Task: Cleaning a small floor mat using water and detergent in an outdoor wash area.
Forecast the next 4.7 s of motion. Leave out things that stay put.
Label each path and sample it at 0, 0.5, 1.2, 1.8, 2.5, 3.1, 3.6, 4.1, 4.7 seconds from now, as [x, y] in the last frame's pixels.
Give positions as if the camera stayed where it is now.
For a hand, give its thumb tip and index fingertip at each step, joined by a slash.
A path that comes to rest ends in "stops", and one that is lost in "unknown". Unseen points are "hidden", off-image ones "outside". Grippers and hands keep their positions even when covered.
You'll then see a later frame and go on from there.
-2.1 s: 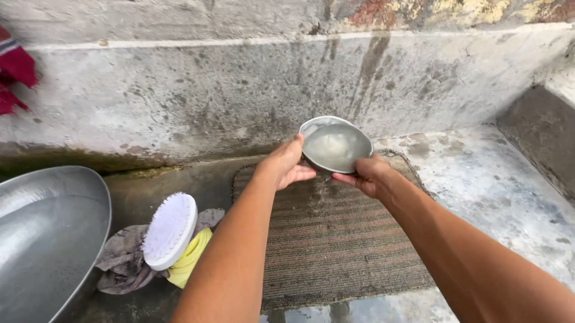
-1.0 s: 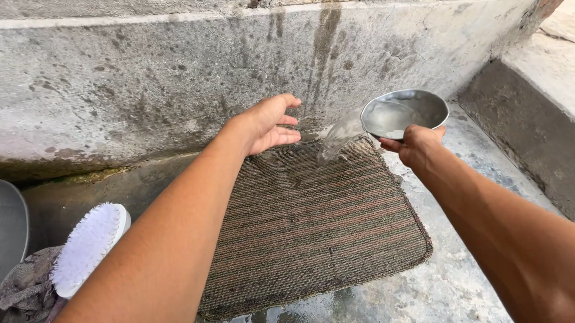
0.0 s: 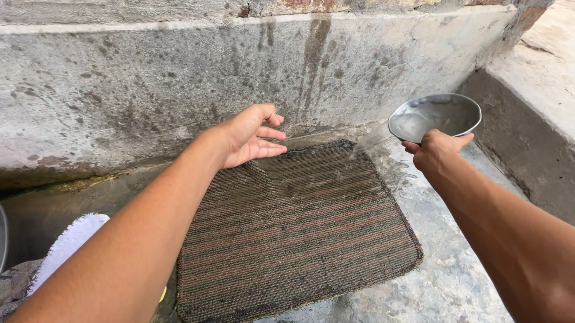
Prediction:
small metal bowl: [434, 118] [386, 146] [331, 181] [271, 165] [202, 141] outside outside outside outside
left hand: [277, 121]/[280, 121] [262, 127]/[269, 131] [244, 158]/[245, 151] [235, 169]/[224, 148] [176, 153]/[182, 148] outside/[2, 184] outside outside outside
right hand: [439, 135]/[472, 139] [404, 164]/[418, 143] [358, 187]/[352, 160] [300, 166]/[291, 150] [248, 139]/[245, 131] [194, 153]/[198, 148] outside/[0, 197] outside outside

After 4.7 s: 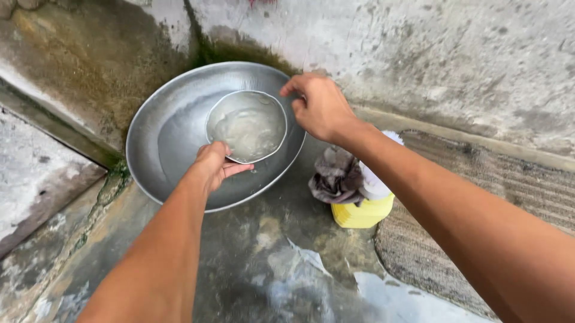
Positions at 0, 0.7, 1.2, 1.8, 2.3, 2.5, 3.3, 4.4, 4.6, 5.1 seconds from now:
small metal bowl: [246, 127] [304, 186] [320, 280] [335, 285] [351, 291] stops
white oval scrub brush: [376, 178] [376, 178] [376, 178] [376, 178] [376, 178] [376, 178] [359, 153] [449, 150] [466, 167] [444, 194]
grey cloth rag: [336, 177] [336, 177] [336, 177] [336, 177] [336, 177] [336, 177] [353, 192] [460, 181] [472, 195] [473, 234]
yellow jar lid: hidden hidden hidden hidden hidden hidden [390, 186] [470, 179] [476, 199] [469, 197]
left hand: [231, 148]/[239, 148] [245, 178]/[244, 183] [276, 256]/[281, 254] [293, 265]/[290, 262] [332, 162]/[317, 143] [390, 190]/[372, 115] [367, 171]/[339, 121] [446, 155]/[399, 123] [457, 177]/[415, 142] [444, 199]/[399, 166]
right hand: [305, 105]/[292, 93] [344, 154]/[328, 167] [347, 259]/[338, 263] [359, 276]/[351, 273] [392, 204]/[387, 199] [398, 161]/[397, 159] [374, 147]/[374, 140] [471, 153]/[473, 149] [471, 173]/[482, 166] [466, 203]/[466, 175]

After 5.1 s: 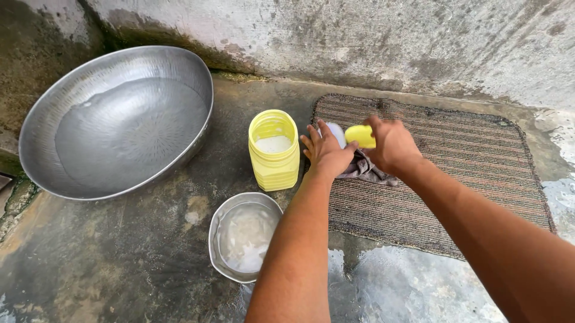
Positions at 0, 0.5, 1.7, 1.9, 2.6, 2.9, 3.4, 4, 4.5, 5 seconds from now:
white oval scrub brush: [333, 135] [317, 154] stops
yellow detergent jar: [274, 151] [274, 151] [285, 118] [284, 101] [288, 102] [274, 89] [248, 96] [240, 81] [224, 85] [221, 77]
yellow jar lid: [361, 136] [356, 147] [351, 149] [351, 149] [361, 134] [343, 119] [299, 132] [284, 134] [282, 134] [290, 126]
left hand: [356, 146]/[315, 121] [320, 110]/[325, 110] [305, 153]/[277, 75] [308, 133]/[276, 69] [300, 140]/[287, 63] [280, 133]/[292, 57] [242, 140]/[278, 77] [235, 115]/[283, 82] [226, 124]/[265, 73] [232, 123]/[243, 47]
right hand: [372, 145]/[369, 119] [380, 163]/[368, 145] [299, 94]/[322, 74] [354, 41]/[359, 64] [360, 135]/[386, 128] [348, 119]/[351, 122] [322, 113]/[296, 117] [311, 117]/[283, 122] [307, 118]/[286, 125] [318, 109]/[296, 117]

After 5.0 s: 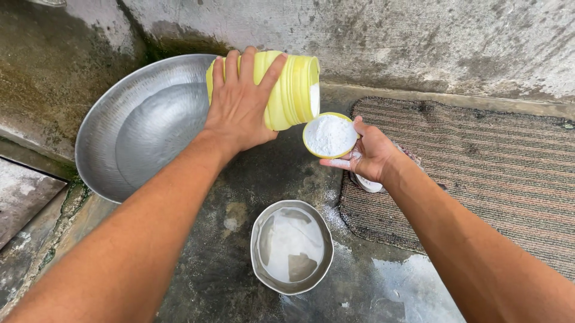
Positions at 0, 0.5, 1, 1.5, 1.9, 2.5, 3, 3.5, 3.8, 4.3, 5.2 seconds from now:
yellow detergent jar: [268, 90] [293, 92] [309, 142] [305, 147] [305, 148] [311, 146] [312, 145] [313, 143] [310, 143] [307, 142] [308, 137]
yellow jar lid: [330, 135] [375, 116] [370, 108] [351, 114] [342, 109] [336, 103] [332, 99] [330, 90] [326, 82] [321, 78] [322, 74]
left hand: [270, 132]/[285, 56] [304, 135]/[276, 56] [313, 177]/[289, 107] [316, 180]/[290, 110] [318, 179]/[288, 110] [321, 176]/[289, 109] [321, 172]/[288, 108] [325, 167]/[285, 105] [324, 164]/[280, 106] [323, 161]/[277, 106] [324, 154]/[273, 102]
right hand: [358, 117]/[334, 125] [405, 95]/[381, 103] [396, 77]/[370, 96] [364, 76]/[350, 103] [352, 70]/[344, 101] [338, 64]/[343, 98] [332, 62]/[342, 97] [337, 55]/[342, 89] [338, 52]/[335, 79] [340, 49]/[332, 69] [342, 51]/[334, 71]

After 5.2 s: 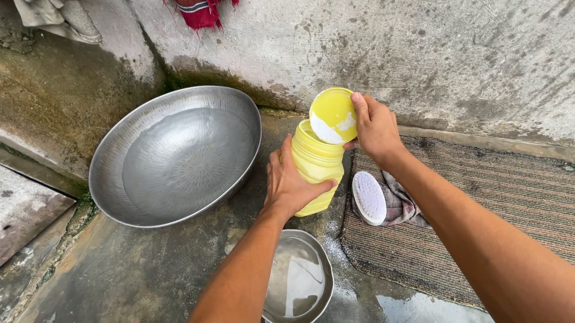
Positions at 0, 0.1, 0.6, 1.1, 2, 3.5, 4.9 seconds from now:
yellow detergent jar: [316, 168] [316, 168] [315, 166] [308, 179] [289, 182] stops
yellow jar lid: [335, 116] [334, 118] [338, 123] [324, 132] [306, 180] [290, 274] [288, 209]
left hand: [332, 186]/[285, 135] [332, 186]/[285, 132] [334, 185]/[289, 135] [316, 200]/[287, 147] [262, 218]/[268, 218] [257, 258]/[268, 257] [251, 222]/[260, 218]
right hand: [353, 93]/[344, 109] [354, 92]/[344, 106] [364, 104]/[348, 114] [350, 118]/[331, 128] [315, 153]/[311, 173] [306, 272]/[299, 262] [290, 194]/[288, 188]

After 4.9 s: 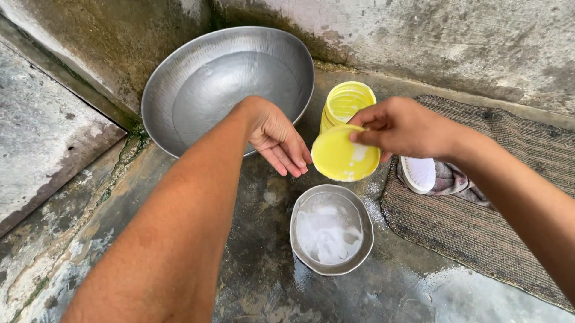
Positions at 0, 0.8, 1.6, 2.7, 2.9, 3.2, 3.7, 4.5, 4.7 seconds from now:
yellow jar lid: [346, 153] [347, 111] [345, 106] [342, 117] [342, 117] [342, 117] hidden hidden hidden
left hand: [301, 164]/[306, 164] [334, 95]/[321, 96] [333, 102]/[320, 103] [310, 206]/[299, 188] [303, 220]/[292, 213] [293, 218]/[292, 219] [295, 225]/[295, 216] [283, 224]/[316, 188] [281, 226]/[317, 190]
right hand: [350, 138]/[345, 134] [346, 140]/[343, 121] [331, 125]/[349, 97] [321, 227]/[325, 219] [334, 242]/[318, 232] [344, 239]/[332, 230] [344, 245]/[331, 237] [345, 247]/[326, 236] [338, 258]/[334, 254]

